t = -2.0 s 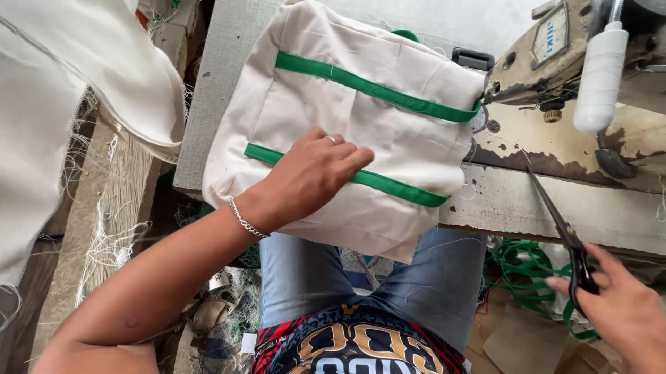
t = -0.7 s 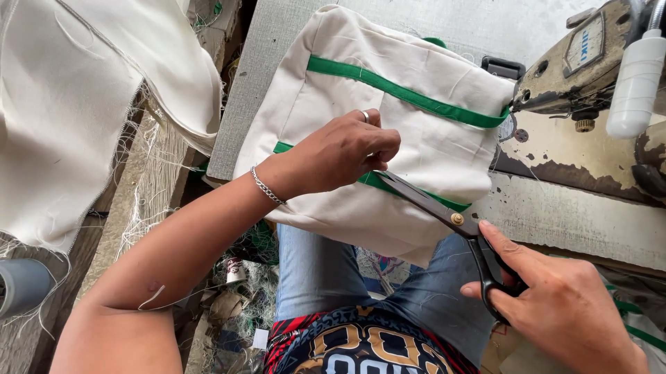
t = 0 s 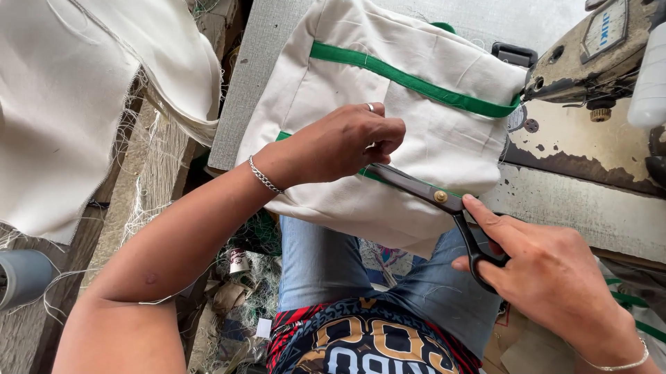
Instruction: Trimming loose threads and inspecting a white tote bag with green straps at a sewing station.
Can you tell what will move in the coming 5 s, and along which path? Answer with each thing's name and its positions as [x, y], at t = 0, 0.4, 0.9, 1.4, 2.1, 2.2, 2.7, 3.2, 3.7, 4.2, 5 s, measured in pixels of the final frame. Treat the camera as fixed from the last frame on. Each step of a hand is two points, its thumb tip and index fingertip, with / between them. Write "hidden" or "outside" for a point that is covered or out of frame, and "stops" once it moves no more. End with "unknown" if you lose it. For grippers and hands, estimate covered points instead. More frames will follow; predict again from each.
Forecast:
black-handled tailor scissors: [444, 198] [438, 242] [502, 247] [485, 242] [482, 223] [487, 225] [482, 222] [477, 222] [453, 230] [520, 296] [528, 261]
left hand: [377, 151]/[372, 155] [403, 164]/[411, 152] [394, 177]/[395, 181] [396, 158]/[392, 161] [398, 154]/[393, 163] [401, 155]/[392, 163] [401, 159]/[392, 165] [396, 157]/[390, 162] [404, 146]/[396, 150] [441, 212]/[454, 186] [469, 179]/[467, 181]
right hand: [462, 261]/[468, 197] [471, 299]/[466, 234] [512, 310]/[530, 247] [491, 299]/[511, 242] [494, 268]/[512, 224] [495, 274]/[515, 226] [487, 275]/[507, 223] [486, 273]/[505, 222] [482, 279]/[481, 229] [544, 363]/[548, 295] [537, 316]/[561, 267]

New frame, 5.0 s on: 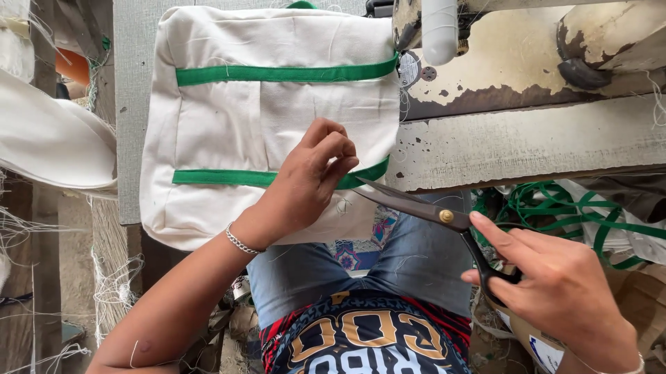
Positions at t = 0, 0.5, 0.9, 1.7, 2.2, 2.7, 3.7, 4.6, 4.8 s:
white tote bag with green straps: [271, 125] [271, 125] [271, 125] [271, 125] [271, 125] [271, 125] [271, 125] [243, 127] [280, 168]
black-handled tailor scissors: [448, 217] [444, 215] [451, 221] [440, 204] [407, 212] [408, 211] [405, 214] [421, 186] [425, 179]
left hand: [352, 159]/[349, 161] [354, 167]/[353, 167] [383, 302]/[352, 286] [283, 187]/[282, 176] [241, 159]/[240, 164] [241, 128]/[231, 122] unknown
right hand: [471, 270]/[477, 215] [462, 272]/[471, 211] [480, 281]/[477, 219] [472, 263]/[459, 203] [445, 261]/[427, 206] [452, 258]/[427, 207] [432, 270]/[420, 210] unknown

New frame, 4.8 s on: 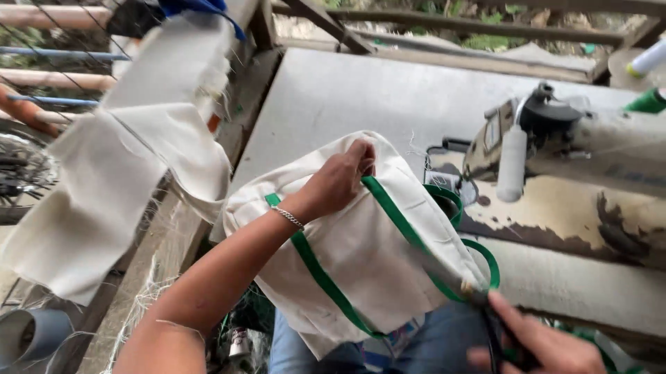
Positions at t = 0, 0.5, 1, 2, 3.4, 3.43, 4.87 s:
black-handled tailor scissors: [468, 290] [444, 238] [501, 289] [493, 320] [508, 347] [506, 345] [533, 348]
left hand: [364, 165]/[367, 165] [364, 179]/[372, 182] [414, 262]/[412, 255] [407, 251]/[408, 254] [421, 268]/[427, 269] [421, 268]/[427, 269] outside
right hand: [493, 354]/[492, 290] [450, 296]/[469, 242] [492, 355]/[523, 303] outside/[518, 326] outside/[539, 351] outside/[538, 351] outside/[565, 358]

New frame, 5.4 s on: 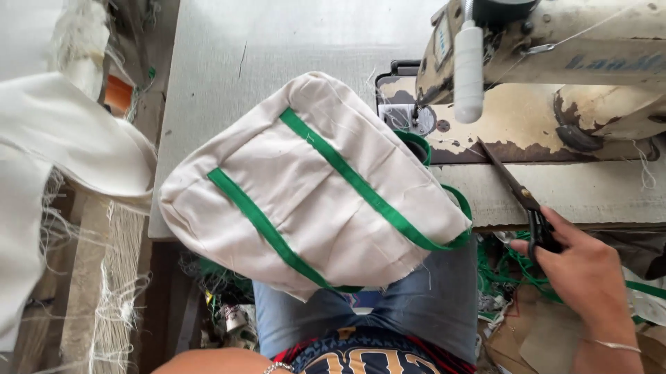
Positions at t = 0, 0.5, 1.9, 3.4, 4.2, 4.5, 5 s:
white tote bag with green straps: [314, 189] [314, 189] [270, 139] [198, 172] [272, 186] [279, 182] [279, 182]
black-handled tailor scissors: [527, 196] [512, 145] stops
right hand: [511, 246]/[544, 205] [514, 195]/[533, 157] [546, 274]/[553, 268] [371, 173]/[397, 129] [407, 190]/[420, 184] [387, 170]/[392, 169] [409, 233]/[425, 180]

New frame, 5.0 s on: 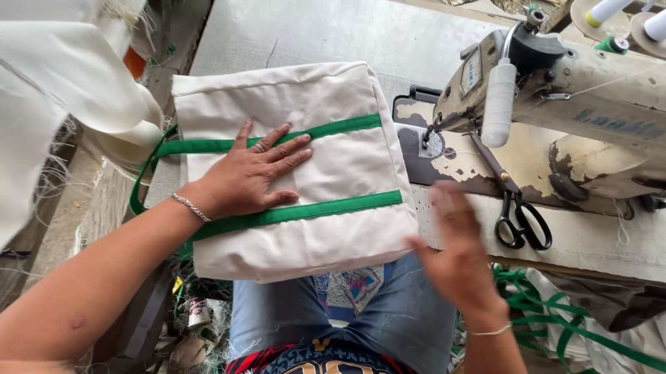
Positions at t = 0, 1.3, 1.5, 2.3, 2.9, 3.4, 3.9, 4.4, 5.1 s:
white tote bag with green straps: [295, 172] [257, 333] [281, 319] [311, 250] [314, 246] [312, 247] [317, 243] [312, 246] [313, 240]
left hand: [298, 199]/[312, 151] outside [52, 211]/[52, 235] [289, 157]/[284, 146] outside [348, 199]/[342, 187] unknown
right hand: [406, 245]/[431, 196] outside [431, 158]/[439, 159] [422, 179]/[421, 178] [418, 183]/[420, 187] [419, 182]/[418, 181] [422, 180]/[420, 182] [418, 183]/[418, 184] [415, 179]/[418, 187]

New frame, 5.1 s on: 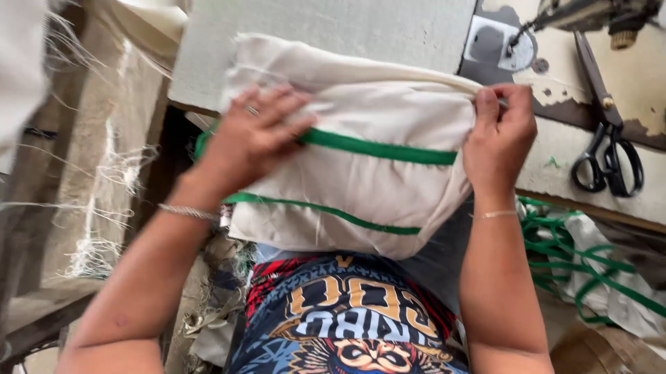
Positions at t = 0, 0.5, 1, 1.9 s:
left hand: [301, 148]/[312, 112] [398, 229]/[407, 204] [80, 188]/[109, 197] [133, 218]/[117, 190]
right hand: [488, 88]/[487, 99] [477, 61]/[483, 73] stops

